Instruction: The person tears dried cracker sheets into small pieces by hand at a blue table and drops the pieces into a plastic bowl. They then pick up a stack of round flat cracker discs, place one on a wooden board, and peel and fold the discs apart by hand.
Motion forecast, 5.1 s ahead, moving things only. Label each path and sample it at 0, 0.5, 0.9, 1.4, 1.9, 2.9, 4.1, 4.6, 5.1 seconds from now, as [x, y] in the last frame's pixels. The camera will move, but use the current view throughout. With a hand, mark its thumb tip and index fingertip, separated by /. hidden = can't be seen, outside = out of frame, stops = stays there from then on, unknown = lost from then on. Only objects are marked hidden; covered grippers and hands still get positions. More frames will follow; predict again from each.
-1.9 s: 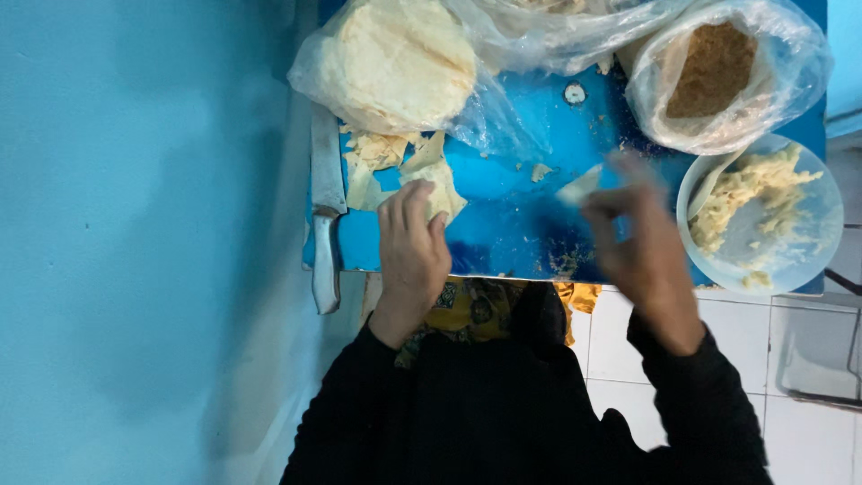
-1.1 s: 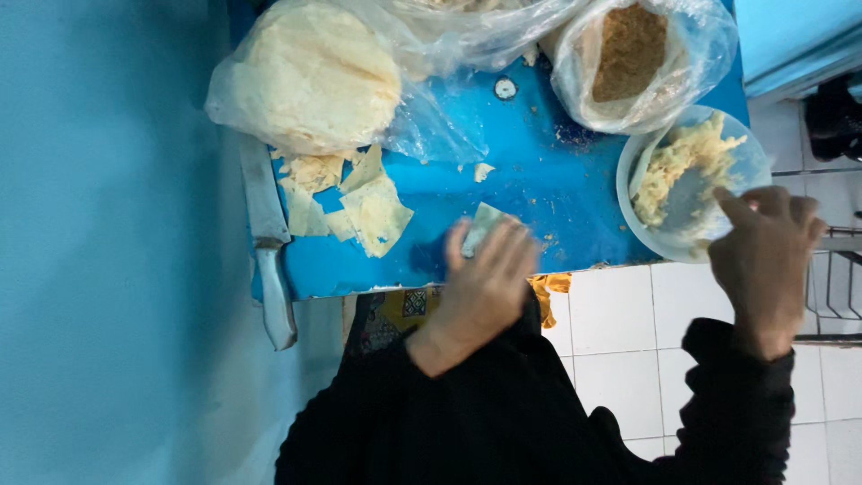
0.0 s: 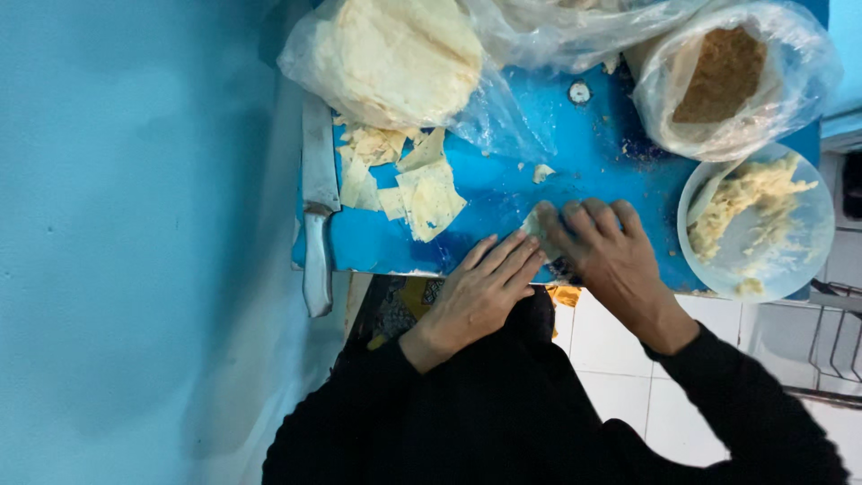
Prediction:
triangular pale wrapper piece: [541, 232] [547, 235] [543, 231] [545, 232] [531, 242] [541, 235] [533, 218] stops
left hand: [533, 292]/[542, 253] [533, 296]/[544, 255] [526, 285]/[543, 251] [503, 259]/[516, 240] [522, 254]/[506, 240] [507, 259]/[533, 240] [518, 236]/[529, 230] [522, 252]/[528, 238] [516, 230]/[519, 231]
right hand: [565, 237]/[541, 204] [574, 229]/[544, 197] [743, 113]/[720, 98] [676, 80]/[736, 15] [530, 244]/[539, 225] [571, 239]/[572, 197] [538, 236]/[545, 187] [544, 247]/[556, 209] [541, 234]/[549, 186]

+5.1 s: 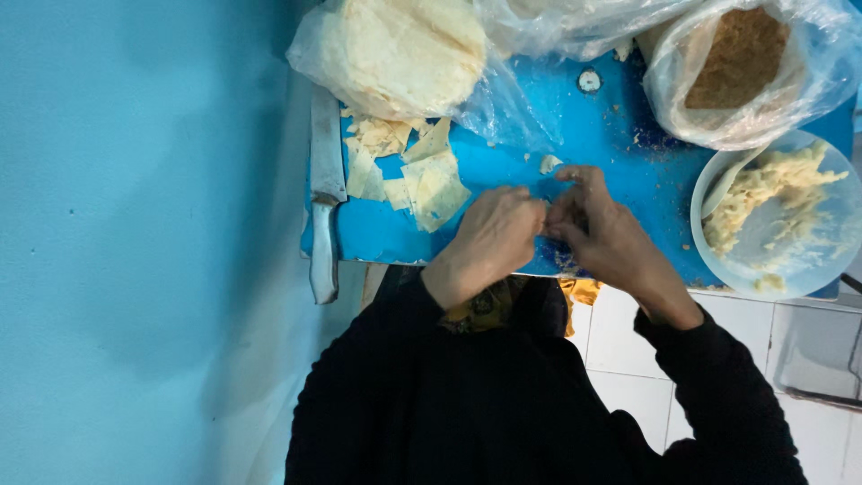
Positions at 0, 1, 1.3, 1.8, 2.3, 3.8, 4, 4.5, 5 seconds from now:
triangular pale wrapper piece: [435, 189] [435, 189] [435, 189] [440, 184] [445, 191] [537, 217] [541, 218] [540, 215] [549, 212]
left hand: [530, 226]/[533, 227] [526, 249]/[531, 226] [536, 249]/[529, 216] [437, 210]/[437, 177] [432, 211]/[438, 181] [521, 266]/[528, 232] [526, 269]/[532, 233] [540, 279]/[544, 240] [549, 273]/[553, 234]
right hand: [555, 229]/[563, 180] [558, 230]/[565, 205] [567, 245]/[559, 201] [549, 206]/[542, 161] [482, 228]/[479, 163] [820, 260]/[786, 240] [809, 235]/[765, 220] [571, 222]/[553, 187] [579, 202]/[561, 173]

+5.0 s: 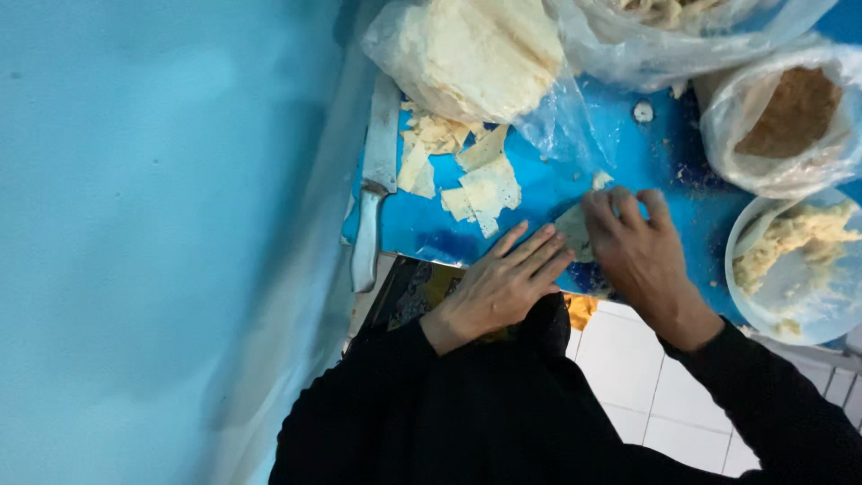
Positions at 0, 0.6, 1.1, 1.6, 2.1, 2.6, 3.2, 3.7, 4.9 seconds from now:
small torn wrapper scrap: hidden [536, 147] [539, 129] [526, 174] [514, 183] [530, 211] [555, 243] [561, 246] hidden
left hand: [559, 290]/[569, 253] [531, 246]/[553, 232] [463, 145]/[466, 132] [510, 161]/[523, 167] [522, 193]/[522, 190] [520, 212]/[529, 200] [554, 240]/[551, 225] [550, 249]/[555, 236] [533, 249]/[544, 236]
right hand: [599, 226]/[587, 196] [563, 154]/[569, 124] [564, 142]/[576, 92] [541, 191]/[553, 109] [546, 153]/[554, 94] [538, 164]/[534, 92] [586, 238]/[596, 177] [580, 237]/[590, 174] [730, 126]/[760, 94]

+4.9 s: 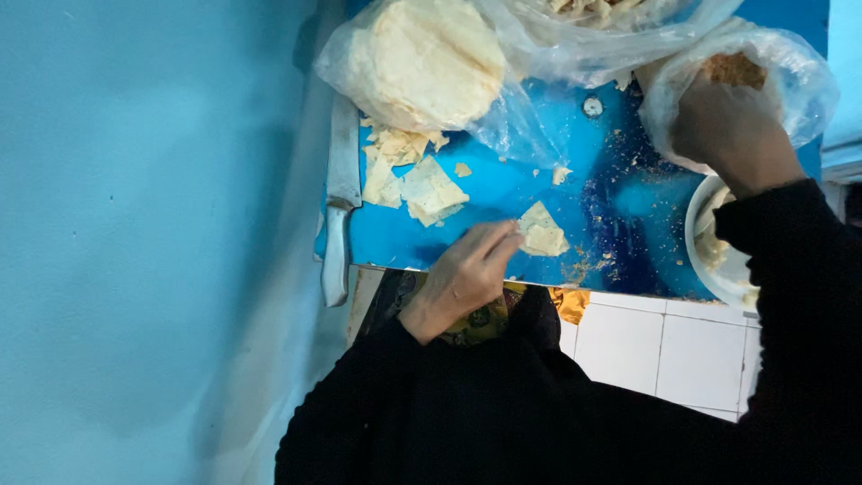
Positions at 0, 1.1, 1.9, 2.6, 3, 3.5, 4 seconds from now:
left hand: [506, 249]/[515, 235] [519, 240]/[510, 237] [523, 258]/[539, 238] [538, 261]/[546, 244] [537, 259]/[545, 241] [520, 256]/[527, 248] [522, 245]/[530, 225]
right hand: [682, 113]/[707, 80] [572, 245]/[582, 212] [574, 247]/[585, 203] [576, 246]/[586, 198] [569, 247]/[589, 193] [549, 256]/[558, 208] [548, 234]/[550, 180]

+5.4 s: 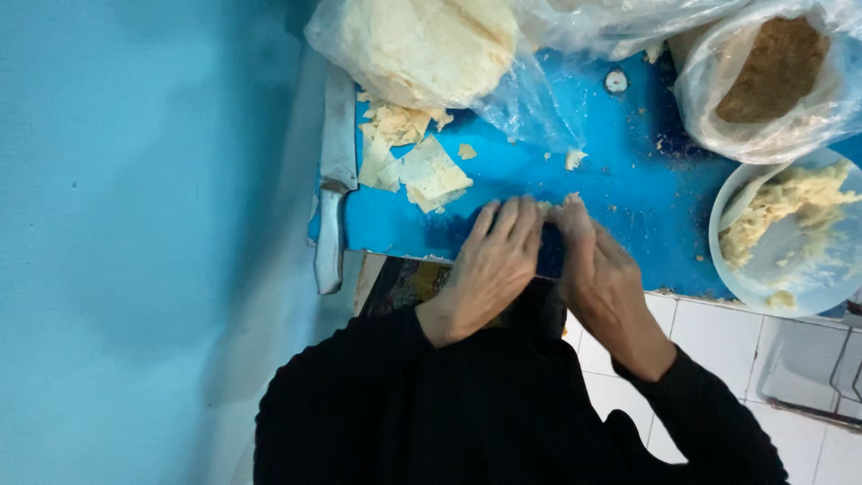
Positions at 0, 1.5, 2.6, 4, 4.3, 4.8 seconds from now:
speckled pale wrapper piece: [435, 172] [539, 180] [536, 223] [535, 153] [535, 168] [516, 200]
yellowish torn wrapper scrap: hidden hidden hidden [456, 238] [422, 245] [422, 245]
ragged square wrapper piece: hidden [433, 177] [433, 177] [461, 144] [457, 149] [454, 158]
left hand: [533, 244]/[531, 212] [503, 179]/[499, 165] [530, 216]/[538, 202] [475, 171]/[475, 151] [455, 172]/[460, 159] [516, 194]/[513, 171]
right hand: [571, 242]/[572, 195] [560, 180]/[589, 102] [546, 226]/[582, 154] [557, 151]/[589, 78] [557, 165]/[587, 92] [545, 197]/[574, 120]

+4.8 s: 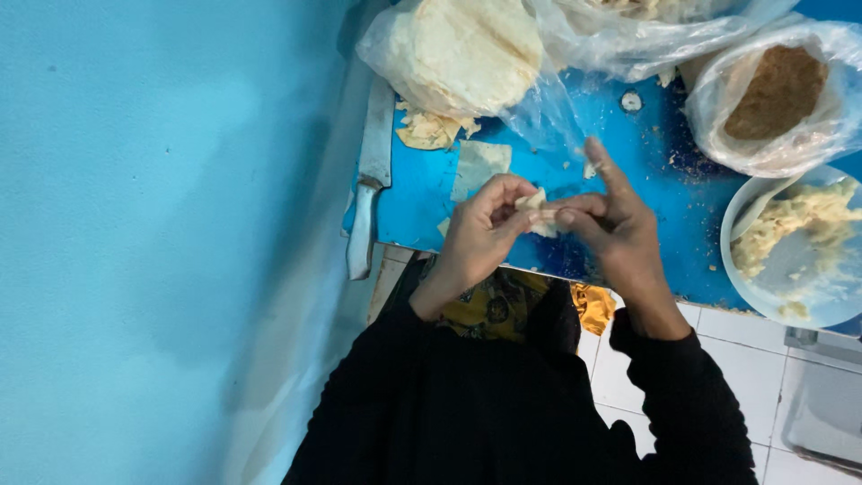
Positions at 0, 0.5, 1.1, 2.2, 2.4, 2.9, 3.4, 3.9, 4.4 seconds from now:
speckled pale wrapper piece: [537, 213] [564, 212] [558, 232] [557, 232] [561, 230] [555, 221] stops
yellowish torn wrapper scrap: [444, 226] [444, 226] [444, 226] [444, 226] [444, 226] [457, 234] [542, 226] [591, 221] [541, 240]
left hand: [537, 211]/[534, 189] [532, 212]/[538, 194] [549, 219]/[560, 218] [552, 275]/[558, 250] [548, 275]/[558, 249] [467, 246]/[462, 223] [544, 240]/[540, 216] [566, 255]/[575, 220] [540, 256]/[545, 250]
right hand: [564, 215]/[593, 146] [601, 205]/[639, 151] [579, 237]/[622, 160] [595, 240]/[555, 207] [602, 227]/[579, 191] [644, 213]/[606, 179] [561, 236]/[574, 173] [605, 224]/[615, 169] [596, 157]/[622, 93]

